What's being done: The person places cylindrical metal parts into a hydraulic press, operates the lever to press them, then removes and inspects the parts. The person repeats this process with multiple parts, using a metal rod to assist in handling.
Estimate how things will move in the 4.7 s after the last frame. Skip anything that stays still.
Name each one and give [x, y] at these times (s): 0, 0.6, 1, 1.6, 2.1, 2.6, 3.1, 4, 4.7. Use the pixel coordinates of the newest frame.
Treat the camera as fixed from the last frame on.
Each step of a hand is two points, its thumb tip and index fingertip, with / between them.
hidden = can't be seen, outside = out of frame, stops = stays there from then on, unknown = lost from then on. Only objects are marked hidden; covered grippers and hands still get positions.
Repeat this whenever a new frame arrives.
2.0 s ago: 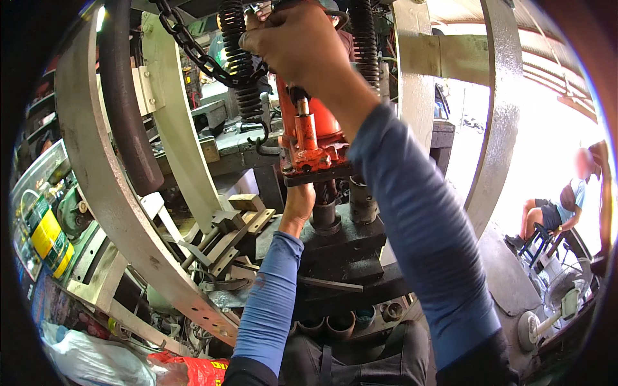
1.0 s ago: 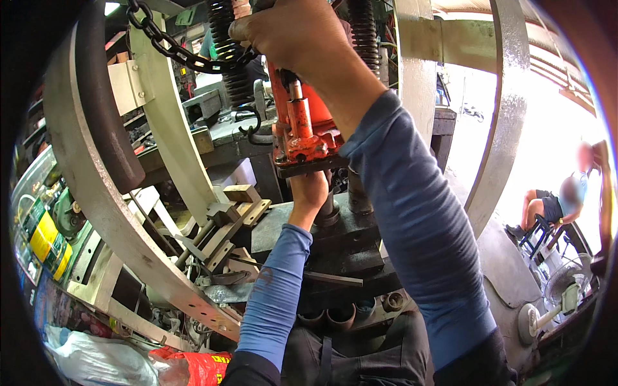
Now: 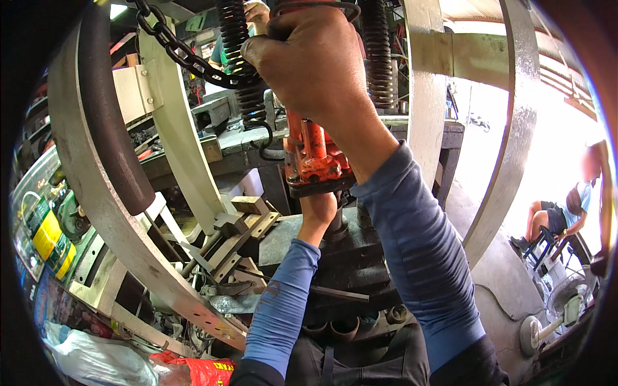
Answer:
cylindrical metal pulley part: [336, 225] [336, 225] [336, 225] [336, 225] [336, 225] [333, 221] [331, 209] [372, 307] [378, 326]
short metal rod: hidden hidden hidden hidden hidden [343, 195] [305, 235] [292, 226] [288, 228]
left hand: [339, 181]/[333, 165] [334, 180]/[333, 169] [324, 171]/[332, 176] [320, 161]/[338, 167] [321, 162]/[334, 164] [353, 178]/[354, 171] [319, 250]/[316, 228] [294, 232]/[290, 218] [291, 237]/[284, 219]
right hand: [254, 45]/[265, 51] [251, 58]/[263, 57] [289, 37]/[297, 43] [353, 144]/[374, 147] [393, 175]/[399, 179] [321, 230]/[342, 207] [318, 220]/[340, 206] [359, 323]/[383, 282] [367, 346]/[387, 302]

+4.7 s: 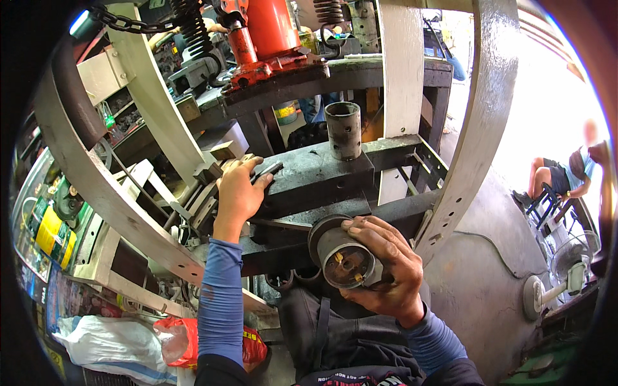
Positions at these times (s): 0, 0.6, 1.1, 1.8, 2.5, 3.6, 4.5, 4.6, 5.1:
cylindrical metal pulley part: [343, 257] [338, 264] [330, 258] [333, 304] [277, 304] [206, 267] [189, 244] [190, 242] [190, 224]
short metal rod: [268, 172] [262, 177] [258, 180] [258, 180] [258, 180] hidden hidden hidden hidden
metal drill press vise: [207, 188] [207, 188] [207, 188] [207, 188] [207, 188] [224, 191] [229, 184] [231, 182] [243, 172]
left hand: [268, 178]/[260, 161] [267, 179]/[252, 157] [351, 280]/[317, 230] [339, 321]/[344, 283] [278, 310]/[294, 274] [224, 266]/[214, 246] [202, 237]/[199, 229] [204, 236]/[201, 228] [197, 216]/[199, 209]
right hand: [340, 284]/[353, 228] [336, 290]/[349, 237] [321, 278]/[335, 236] [343, 269]/[330, 261] [267, 177]/[257, 169] [221, 182]/[231, 163] [229, 161]/[245, 132] [235, 162]/[253, 135] [253, 151]/[284, 123]

